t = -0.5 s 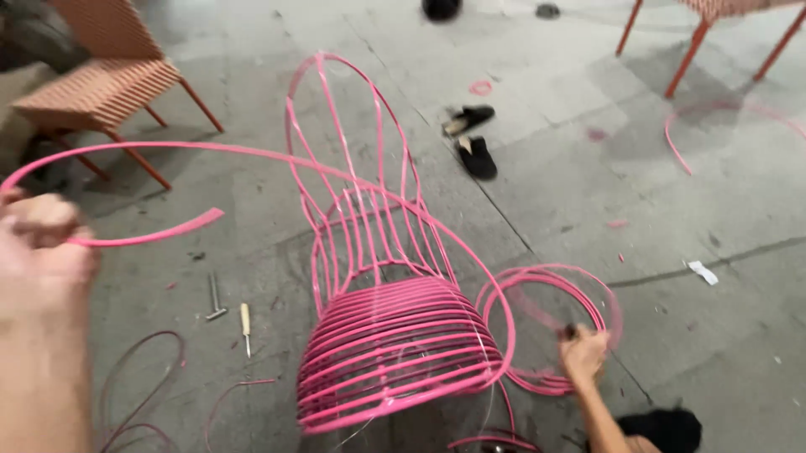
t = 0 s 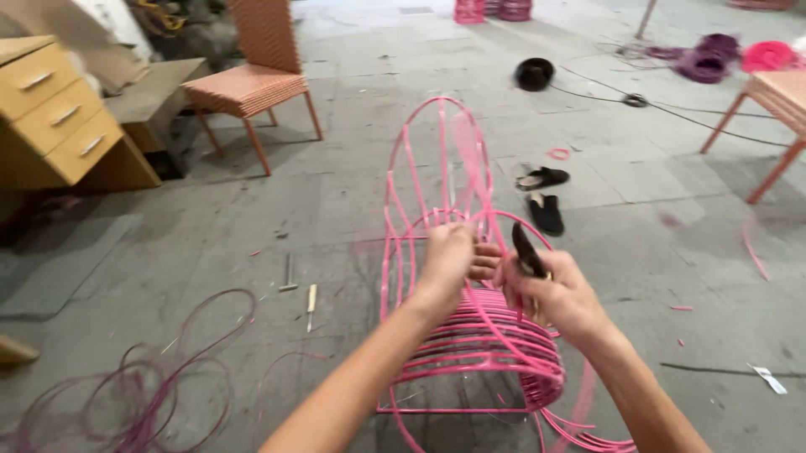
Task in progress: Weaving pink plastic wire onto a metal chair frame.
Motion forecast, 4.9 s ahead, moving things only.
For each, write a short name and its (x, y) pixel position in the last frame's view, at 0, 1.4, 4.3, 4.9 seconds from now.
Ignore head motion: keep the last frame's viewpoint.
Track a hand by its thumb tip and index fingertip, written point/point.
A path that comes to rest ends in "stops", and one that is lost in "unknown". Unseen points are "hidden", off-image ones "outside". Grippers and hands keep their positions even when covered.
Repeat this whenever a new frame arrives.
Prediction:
pink plastic wire strand: (489, 233) (431, 285) (249, 260) (224, 280)
black cutters with yellow handles: (530, 260) (498, 305) hidden (270, 316)
left hand: (465, 229)/(482, 238) (366, 203)/(386, 218) (199, 287)/(216, 285) (177, 318)/(201, 323)
right hand: (517, 275)/(510, 283) (458, 301)/(450, 328) unknown

